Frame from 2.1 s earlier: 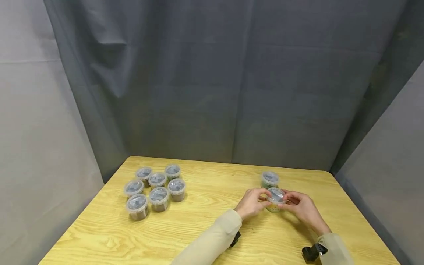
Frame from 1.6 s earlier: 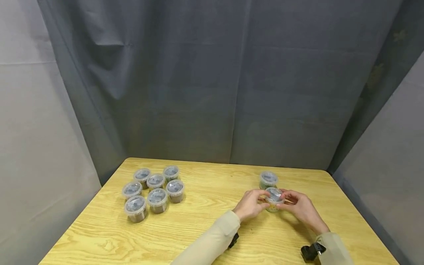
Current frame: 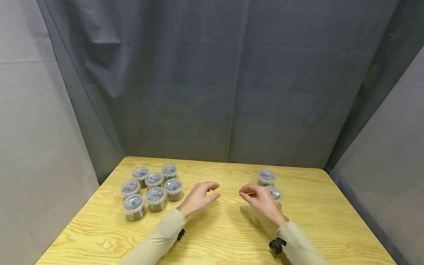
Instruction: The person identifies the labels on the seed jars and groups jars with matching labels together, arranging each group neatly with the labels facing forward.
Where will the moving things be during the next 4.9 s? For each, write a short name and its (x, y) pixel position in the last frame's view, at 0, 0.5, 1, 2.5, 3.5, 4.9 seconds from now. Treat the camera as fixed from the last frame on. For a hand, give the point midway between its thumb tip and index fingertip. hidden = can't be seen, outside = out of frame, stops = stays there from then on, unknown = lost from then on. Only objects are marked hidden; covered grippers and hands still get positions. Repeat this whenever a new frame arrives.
clear seed jar with purple label: (174, 189) (174, 189) (174, 189) (174, 189) (186, 180) (208, 179)
left hand: (227, 188) (209, 187) (192, 183) (180, 191) (192, 179) (209, 179)
right hand: (245, 191) (228, 193) (212, 194) (186, 188) (198, 178) (220, 176)

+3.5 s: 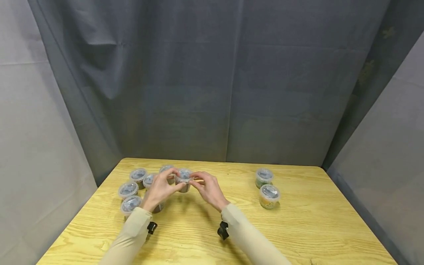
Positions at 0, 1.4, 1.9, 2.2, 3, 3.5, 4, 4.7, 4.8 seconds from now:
clear seed jar with purple label: (184, 180) (206, 179) (209, 177) (212, 178) (217, 179) (220, 179) (220, 182) stops
left hand: (190, 179) (207, 179) (211, 179) (215, 180) (220, 181) (222, 182) (224, 185) stops
right hand: (196, 178) (218, 175) (222, 174) (222, 175) (229, 176) (233, 178) (233, 181) stops

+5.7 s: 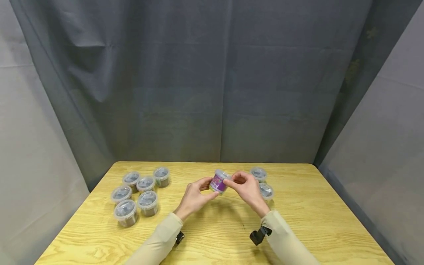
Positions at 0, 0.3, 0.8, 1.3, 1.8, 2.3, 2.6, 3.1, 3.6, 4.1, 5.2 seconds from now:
clear seed jar with purple label: (219, 182) (220, 182) (224, 184) (235, 194) (252, 205) (264, 211) (268, 214) (272, 215) stops
left hand: (222, 184) (222, 183) (227, 185) (238, 187) (253, 201) (264, 209) (270, 213) (272, 213) (273, 213) (258, 208) (211, 196)
right hand: (233, 180) (235, 180) (238, 183) (247, 190) (263, 200) (277, 209) (282, 212) (284, 214) (284, 211) (279, 191) (244, 194)

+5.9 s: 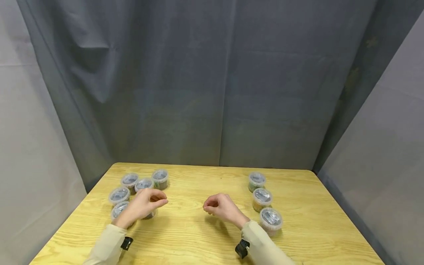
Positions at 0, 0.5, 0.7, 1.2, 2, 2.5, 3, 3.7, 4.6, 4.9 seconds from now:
clear seed jar with teal label: (150, 213) (150, 213) (150, 213) (147, 206) (152, 203) (168, 199) (176, 197) (191, 198) (204, 190) (205, 189)
left hand: (175, 199) (158, 195) (155, 196) (152, 206) (158, 204) (173, 198) (183, 194) (198, 192) (206, 190) (208, 190)
right hand: (210, 206) (185, 205) (177, 205) (163, 203) (169, 200) (182, 195) (192, 193) (205, 197) (220, 190) (220, 189)

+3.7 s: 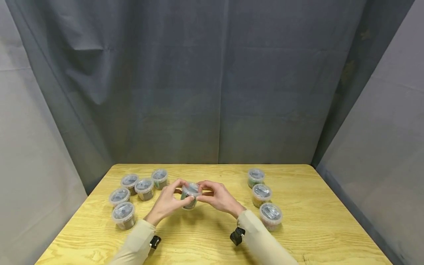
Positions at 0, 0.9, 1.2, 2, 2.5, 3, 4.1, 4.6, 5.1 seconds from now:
clear seed jar with teal label: (190, 196) (203, 188) (204, 186) (207, 188) (209, 188) stops
left hand: (198, 190) (206, 188) (208, 188) (212, 190) stops
right hand: (205, 194) (220, 187) (220, 187) (222, 187) stops

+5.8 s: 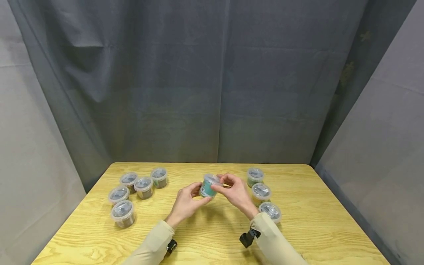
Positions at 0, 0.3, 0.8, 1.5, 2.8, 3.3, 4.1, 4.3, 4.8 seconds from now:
clear seed jar with teal label: (210, 186) (211, 185) (212, 185) (212, 185) (226, 183) (228, 180) (232, 176) stops
left hand: (215, 189) (214, 188) (216, 188) (218, 188) (228, 180) (232, 176) (236, 175) stops
right hand: (222, 184) (223, 184) (224, 183) (224, 182) (235, 182) (236, 178) (243, 173) stops

